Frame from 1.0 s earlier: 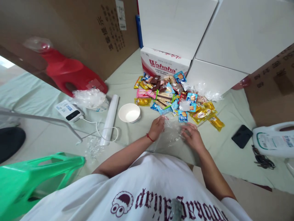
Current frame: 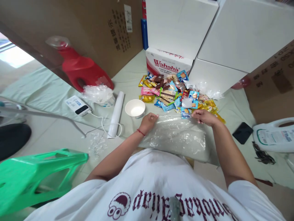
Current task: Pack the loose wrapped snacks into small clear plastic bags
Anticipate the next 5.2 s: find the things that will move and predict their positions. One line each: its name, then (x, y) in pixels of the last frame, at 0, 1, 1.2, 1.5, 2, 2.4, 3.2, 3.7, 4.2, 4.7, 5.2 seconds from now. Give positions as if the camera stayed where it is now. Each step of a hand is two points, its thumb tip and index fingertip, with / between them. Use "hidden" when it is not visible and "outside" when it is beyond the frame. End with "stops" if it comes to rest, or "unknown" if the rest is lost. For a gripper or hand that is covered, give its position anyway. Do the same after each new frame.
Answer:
clear plastic wrap sheet: (177, 132) (183, 132) (182, 134) (185, 134) (182, 133) (182, 133) (182, 134) (175, 136) (172, 135) (173, 135) (174, 132)
green-edged wafer packets: (167, 97) (167, 97) (167, 97) (167, 97) (166, 96) (167, 98) (178, 105) (178, 126) (173, 124) (172, 128) (175, 128)
left hand: (159, 116)/(156, 119) (176, 123)/(179, 118) (175, 124)/(177, 118) (175, 125)/(176, 118) (175, 125)/(176, 118) (175, 125)/(176, 118) (174, 123)/(175, 117) (166, 123)/(170, 116) (163, 124)/(165, 116) (163, 123)/(164, 115) (153, 150)/(158, 143)
right hand: (191, 117)/(194, 118) (188, 145)/(182, 143) (198, 128)/(194, 128) (187, 104)/(185, 100) (174, 94)/(175, 89) (170, 95)/(172, 99) (175, 110)/(177, 104) (178, 131)/(177, 121) (171, 127)/(175, 122) (174, 132)/(172, 123) (186, 152)/(184, 147)

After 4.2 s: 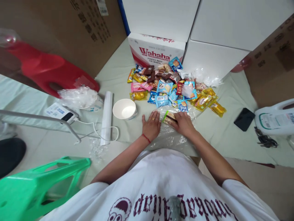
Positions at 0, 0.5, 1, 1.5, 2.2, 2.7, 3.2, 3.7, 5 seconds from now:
clear plastic wrap sheet: (171, 132) (172, 131) (173, 129) (173, 119) (175, 119) (171, 120) (172, 121) (178, 123) (207, 112)
green-edged wafer packets: (171, 119) (171, 123) (174, 123) (174, 123) (176, 123) (171, 120) (170, 121) (175, 122) (207, 112)
left hand: (160, 121)/(161, 112) (160, 120)/(160, 111) (152, 151)/(156, 143) (151, 112)/(151, 114) (167, 123)/(172, 120) (150, 116)/(155, 115) (158, 120)/(157, 121) (175, 121)/(175, 123) (177, 120)/(180, 112)
right hand: (169, 123)/(172, 117) (173, 128)/(170, 119) (187, 148)/(184, 143) (191, 118)/(191, 121) (174, 108)/(174, 109) (178, 128)/(170, 126) (177, 129)/(172, 128) (188, 120)/(186, 115) (210, 111)/(211, 105)

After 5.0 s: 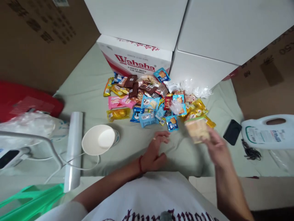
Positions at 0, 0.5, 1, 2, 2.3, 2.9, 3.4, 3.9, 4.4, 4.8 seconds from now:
clear plastic wrap sheet: (198, 130) (209, 106) (219, 87) stops
green-edged wafer packets: (198, 130) (209, 106) (219, 87) stops
clear plastic wrap sheet: (177, 107) (177, 107) (177, 107) (193, 100) (171, 124) (154, 124) (158, 128) (158, 135) (165, 134) (166, 139)
left hand: (165, 152)/(168, 144) (129, 155)/(131, 153) (132, 156)/(133, 154) (151, 132)/(151, 135) (161, 127)/(159, 128) (149, 130)/(147, 133) (157, 138)/(155, 134) (146, 128)/(143, 130) (164, 136)/(161, 138) (146, 133)/(143, 134)

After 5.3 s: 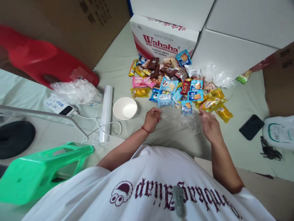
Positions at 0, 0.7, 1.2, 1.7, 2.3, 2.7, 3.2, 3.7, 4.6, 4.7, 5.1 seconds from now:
clear plastic wrap sheet: (181, 119) (176, 131) (175, 134) (171, 135) (169, 130) (174, 126) (172, 125) (170, 128) (165, 129) (165, 129) (171, 125)
red-edged brown snack packet: hidden hidden hidden hidden (182, 75) (182, 75) (179, 75) (170, 125) (175, 122) (171, 123) (170, 124)
left hand: (163, 109)/(160, 113) (160, 108)/(157, 110) (159, 112)/(155, 111) (166, 127)/(166, 127) (147, 136)/(155, 128) (164, 125)/(168, 117) (165, 127)/(167, 117) (162, 123)/(166, 114) (157, 121)/(161, 113) stops
right hand: (203, 117)/(198, 113) (181, 153)/(175, 149) (198, 152)/(195, 141) (158, 146)/(154, 140) (183, 137)/(179, 131) (188, 145)/(182, 140) (182, 73)/(185, 73) (182, 130)/(170, 127) (174, 127)/(171, 116) (170, 128)/(166, 118) (181, 84)/(175, 80)

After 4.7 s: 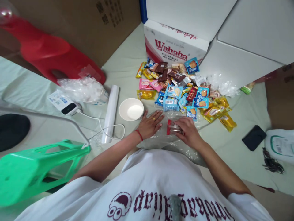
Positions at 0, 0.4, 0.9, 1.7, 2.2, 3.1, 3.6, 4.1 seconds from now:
clear plastic wrap sheet: (169, 134) (176, 130) (174, 132) (172, 137) (174, 139) (177, 123) (176, 124) (172, 128)
white-edged dark snack packet: (182, 79) (183, 78) (187, 76) (173, 129) (174, 126) (174, 126) (175, 127) (177, 132)
left hand: (161, 124)/(166, 116) (161, 123)/(165, 115) (161, 123)/(165, 115) (161, 123)/(164, 114) (152, 156)/(155, 151) (155, 116)/(158, 114) (173, 131)/(177, 127) (173, 133)/(175, 131)
right hand: (175, 133)/(172, 122) (188, 90)/(182, 86) (186, 85)/(188, 72) (174, 136)/(173, 122) (190, 162)/(188, 159) (194, 115)/(194, 115) (179, 113)/(179, 110) (179, 127)/(176, 127)

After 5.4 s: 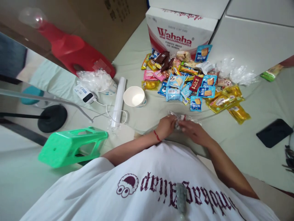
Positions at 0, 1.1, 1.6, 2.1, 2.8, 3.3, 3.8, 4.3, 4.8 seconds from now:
clear plastic wrap sheet: (180, 122) (191, 124) (285, 97) (289, 71) stops
red-edged brown snack packet: (180, 123) (190, 126) (285, 97) (289, 71) stops
white-edged dark snack packet: (180, 122) (190, 124) (285, 98) (289, 73) stops
clear plastic wrap sheet: hidden hidden hidden hidden (185, 107) (182, 111) (187, 113) (188, 112) (181, 111)
left hand: (176, 119)/(177, 123) (176, 136)/(186, 130) (155, 121)/(158, 120) (155, 121)/(157, 121) (179, 113)/(178, 107) (172, 107)/(170, 109) (178, 103)/(178, 107) (188, 108)/(185, 113) (172, 97)/(171, 107)
right hand: (183, 128)/(178, 123) (194, 129)/(192, 125) outside outside/(293, 59) (186, 111)/(187, 111) (196, 109)/(198, 110) (199, 108)/(198, 111) (201, 104)/(194, 102) (197, 106)/(199, 107)

